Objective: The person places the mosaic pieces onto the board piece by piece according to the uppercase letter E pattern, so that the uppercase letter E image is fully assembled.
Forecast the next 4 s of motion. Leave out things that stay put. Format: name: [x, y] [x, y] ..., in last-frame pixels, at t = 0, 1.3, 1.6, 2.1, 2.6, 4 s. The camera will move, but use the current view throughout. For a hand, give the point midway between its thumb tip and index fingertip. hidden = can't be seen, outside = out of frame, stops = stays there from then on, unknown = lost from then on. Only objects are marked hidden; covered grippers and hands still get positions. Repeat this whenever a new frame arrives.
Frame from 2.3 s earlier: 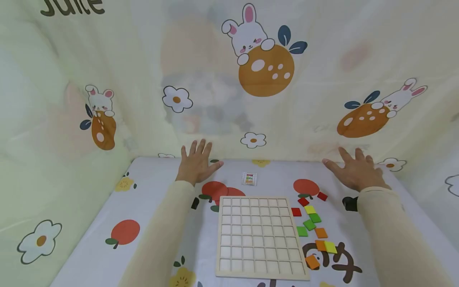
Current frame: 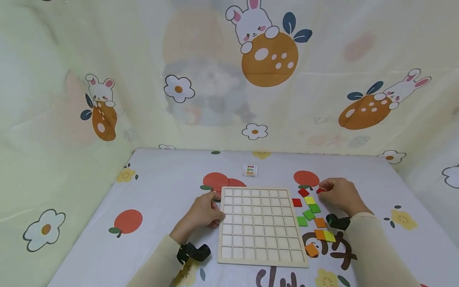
red square mosaic tile: [321, 191] [290, 191] [280, 196] [270, 199] stops
right hand: [323, 191] [293, 194] [284, 198] [275, 199] stops

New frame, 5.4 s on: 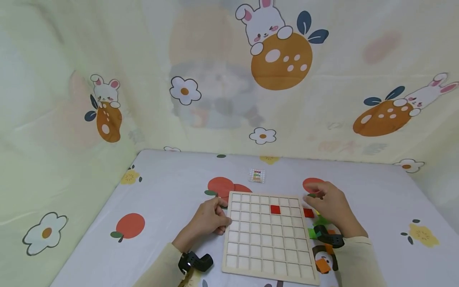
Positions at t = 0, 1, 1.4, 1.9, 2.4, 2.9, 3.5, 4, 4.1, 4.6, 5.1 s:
red square mosaic tile: hidden [311, 199] [309, 198] [302, 198] [298, 200] [281, 201] [270, 206] [267, 207] stops
right hand: [309, 191] [313, 200] [312, 194] [306, 198] [303, 201] [287, 201] [275, 205] [273, 206] stops

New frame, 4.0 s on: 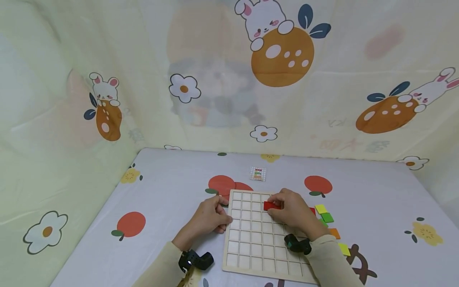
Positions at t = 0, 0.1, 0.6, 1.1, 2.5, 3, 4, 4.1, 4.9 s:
red square mosaic tile: [312, 210] [312, 210] [312, 210] [312, 210] [312, 210] [309, 210] [299, 207] stops
right hand: [274, 205] [274, 205] [273, 205] [273, 206] [298, 196] [314, 210] [304, 205] [302, 207] [301, 209]

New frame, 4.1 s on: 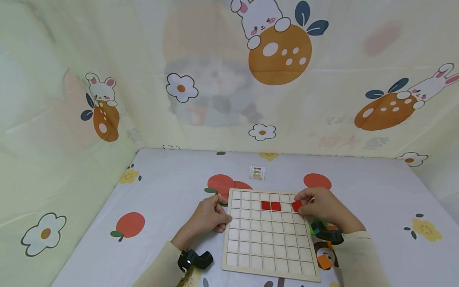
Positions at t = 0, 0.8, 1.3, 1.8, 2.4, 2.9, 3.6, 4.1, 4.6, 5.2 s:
red square mosaic tile: [297, 206] [295, 206] [279, 204] [264, 202] [257, 204] stops
right hand: [302, 205] [300, 207] [285, 206] [271, 203] [264, 204] [263, 204] [262, 204] [262, 204] [263, 200] [311, 198]

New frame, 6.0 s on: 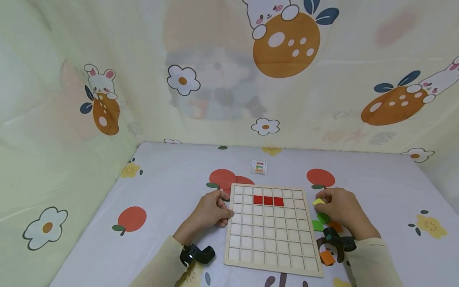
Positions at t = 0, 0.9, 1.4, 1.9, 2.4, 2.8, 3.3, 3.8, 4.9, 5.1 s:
yellow square mosaic tile: [318, 203] [314, 207] [314, 204] [310, 205] [278, 207] [263, 208] [259, 208] stops
right hand: [320, 201] [318, 207] [317, 203] [313, 207] [285, 209] [270, 210] [266, 210] stops

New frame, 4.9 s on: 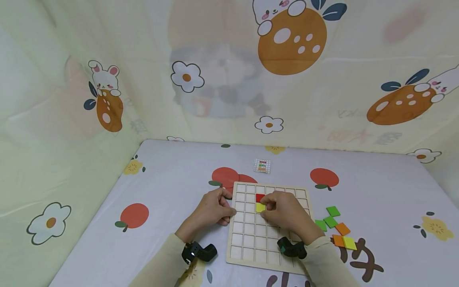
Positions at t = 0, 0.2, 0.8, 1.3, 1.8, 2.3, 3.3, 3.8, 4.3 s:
green square mosaic tile: [333, 211] [333, 211] [333, 211] [332, 211] [331, 210] [328, 212] [322, 207] [300, 211] [276, 217]
right hand: [267, 208] [268, 207] [289, 197] [328, 200] [334, 205] [332, 208] [325, 207] [304, 212] [280, 218]

